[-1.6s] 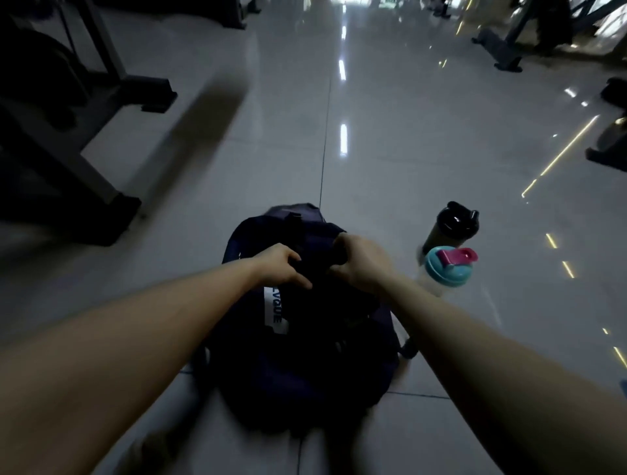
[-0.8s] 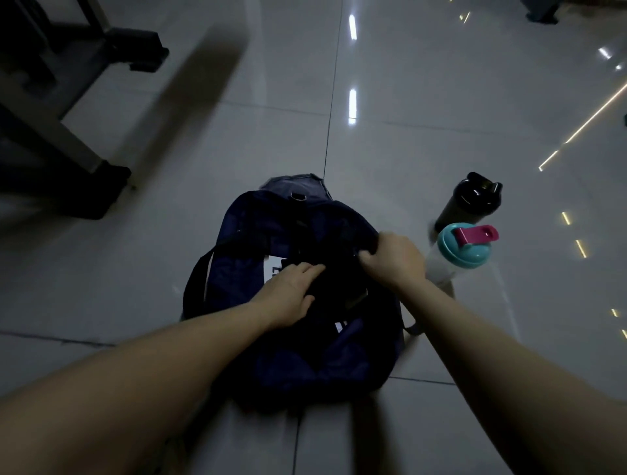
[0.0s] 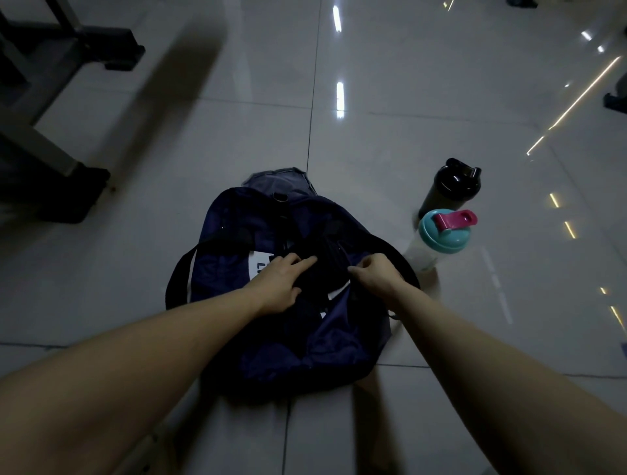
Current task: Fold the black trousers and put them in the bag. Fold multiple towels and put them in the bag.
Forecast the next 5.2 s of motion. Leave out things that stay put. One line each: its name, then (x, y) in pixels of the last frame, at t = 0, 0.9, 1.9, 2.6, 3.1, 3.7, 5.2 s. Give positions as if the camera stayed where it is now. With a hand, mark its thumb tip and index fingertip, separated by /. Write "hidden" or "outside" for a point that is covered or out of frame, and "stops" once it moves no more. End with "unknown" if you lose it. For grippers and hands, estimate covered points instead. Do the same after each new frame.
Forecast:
navy duffel bag: (292, 289) (290, 287) (287, 290) (286, 290) (284, 291) (296, 257) (444, 260)
folded black trousers: (313, 269) (309, 265) (302, 265) (297, 284) (297, 284) (297, 284) hidden
left hand: (300, 287)/(314, 251) (325, 291)/(327, 267) (312, 299)/(314, 266) (251, 323)/(244, 305) (251, 318)/(202, 295) (241, 270)/(242, 266) outside
right hand: (348, 269)/(356, 277) (362, 252)/(365, 260) (349, 262)/(359, 278) (334, 312)/(349, 299) (329, 309)/(335, 314) (336, 262)/(332, 275) outside

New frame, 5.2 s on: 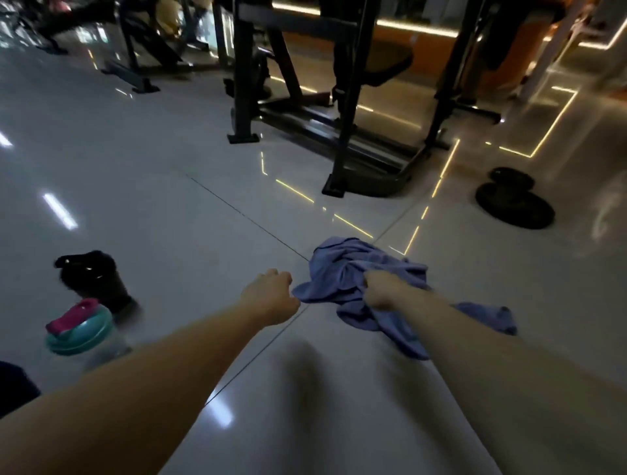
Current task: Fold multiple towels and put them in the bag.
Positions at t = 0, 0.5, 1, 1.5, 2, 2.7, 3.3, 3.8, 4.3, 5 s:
blue-purple yoga fitness towel: (382, 289) (395, 300) (390, 290) (407, 254) (403, 261) (353, 247) (319, 260) (319, 286) (315, 314) (311, 244)
left hand: (296, 296)/(287, 282) (359, 325)/(358, 316) (393, 238)/(378, 240) (372, 159)/(359, 142) (379, 223)/(367, 206) (243, 133)/(255, 145) (162, 161)/(169, 171) (199, 184)/(197, 188) (324, 216)/(327, 220) (244, 174)/(249, 182)
right hand: (363, 295)/(368, 290) (392, 338)/(394, 341) (394, 236)/(402, 236) (413, 123)/(401, 142) (413, 104)/(402, 130) (425, 194)/(417, 197) (458, 223)/(452, 223) (427, 234)/(415, 244) (342, 205)/(333, 214) (368, 218)/(365, 226)

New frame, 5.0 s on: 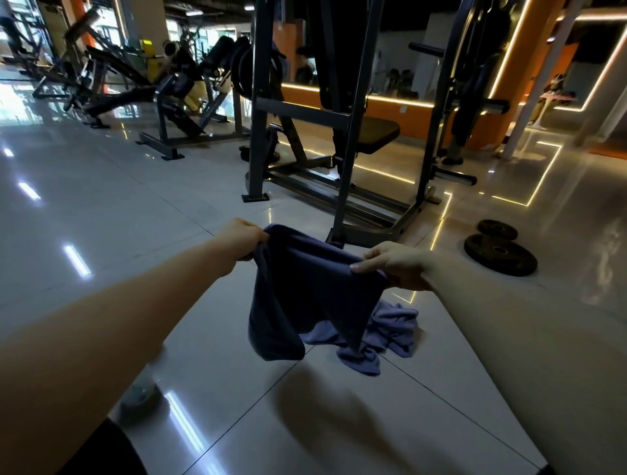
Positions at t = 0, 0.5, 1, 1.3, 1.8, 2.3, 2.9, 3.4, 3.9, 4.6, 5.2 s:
blue-purple yoga fitness towel: (312, 289) (308, 339) (313, 321) (291, 315) (318, 326) (305, 322) (323, 298) (384, 251) (413, 286) (390, 268) (381, 297)
left hand: (264, 238)/(267, 243) (272, 245)/(265, 245) (289, 250)/(290, 246) (296, 248)/(299, 246) (300, 248)/(308, 248) (304, 246)/(310, 242) (308, 259)/(309, 254) (324, 250)/(340, 246) (404, 266)/(400, 257) (358, 266)/(346, 267) (348, 275)/(329, 280)
right hand: (352, 270)/(351, 275) (345, 249)/(346, 245) (337, 261)/(320, 257) (317, 250)/(317, 260) (311, 248)/(313, 256) (312, 250)/(318, 251) (345, 207)/(346, 205) (407, 158)/(406, 157) (429, 167)/(424, 166) (432, 188)/(430, 184) (433, 210)/(434, 207)

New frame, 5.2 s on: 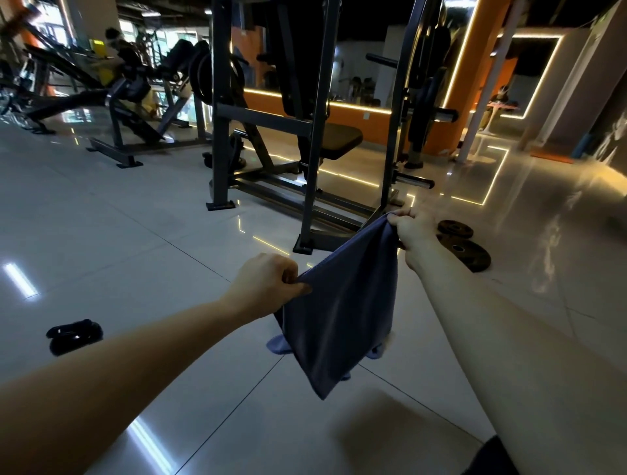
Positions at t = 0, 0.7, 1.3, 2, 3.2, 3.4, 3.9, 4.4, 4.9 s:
blue-purple yoga fitness towel: (343, 304) (359, 277) (357, 271) (309, 292) (306, 317) (301, 317) (305, 317) (305, 309) (298, 300)
left hand: (309, 285)/(290, 291) (299, 285)/(296, 282) (292, 286)/(289, 284) (268, 237)/(262, 230) (276, 253)/(279, 248) (285, 249)/(290, 243) (292, 252)/(285, 250) (280, 241)/(273, 234) (216, 254)/(220, 252)
right hand: (389, 216)/(390, 213) (389, 192)/(388, 189) (393, 179)/(393, 177) (369, 208)/(357, 212) (306, 245)/(294, 244) (307, 245)/(298, 245) (307, 246)/(300, 247) (302, 244)/(302, 248) (355, 243)/(344, 242)

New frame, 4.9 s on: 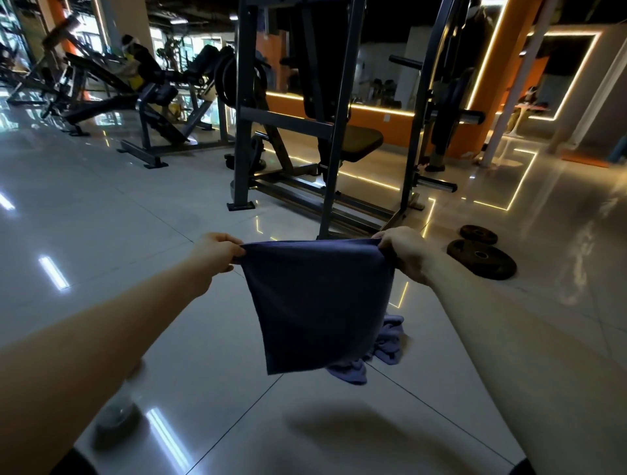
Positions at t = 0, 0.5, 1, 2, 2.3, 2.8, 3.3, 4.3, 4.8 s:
blue-purple yoga fitness towel: (318, 302) (302, 307) (288, 368) (284, 443) (281, 439) (277, 469) outside outside outside
left hand: (239, 253)/(243, 251) (228, 252)/(234, 249) (192, 311)/(202, 309) (225, 390)/(229, 387) (222, 390)/(227, 389) outside outside (317, 466)/outside (284, 456)/(288, 461)
right hand: (377, 246)/(365, 245) (372, 267)/(379, 262) (386, 321)/(387, 312) (350, 381)/(346, 382) (346, 378)/(344, 380) (352, 454)/(350, 450) outside (319, 455)/(321, 458) (332, 473)/(332, 462)

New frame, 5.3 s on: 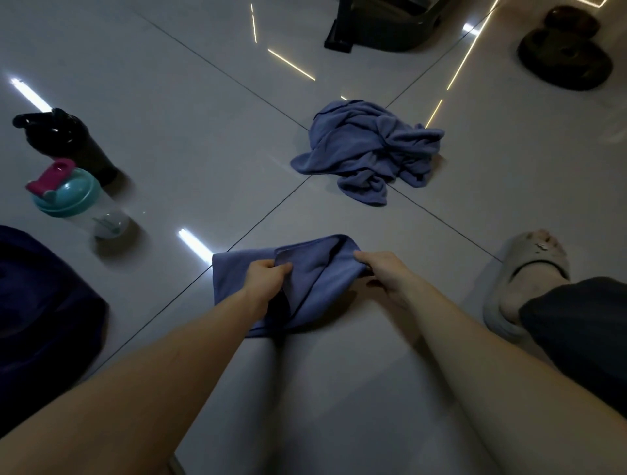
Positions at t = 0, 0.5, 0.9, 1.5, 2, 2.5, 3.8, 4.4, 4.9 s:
blue-purple yoga fitness towel: (292, 284) (290, 288) (293, 289) (294, 291) (293, 298) (291, 293) (297, 291) (305, 288) (291, 295)
left hand: (288, 264)/(291, 272) (288, 264)/(290, 268) (288, 265)/(289, 269) (290, 269)/(291, 279) (336, 290)/(328, 302) (355, 319)/(353, 321) (238, 267)/(235, 262) (257, 299)/(239, 296) (245, 335)/(238, 335)
right hand: (352, 254)/(351, 263) (339, 304)/(341, 298) (346, 291)/(342, 291) (371, 316)/(371, 322) (375, 307)/(378, 313) (357, 254)/(355, 255) (353, 248)/(360, 249) (350, 247)/(362, 236) (245, 266)/(244, 253)

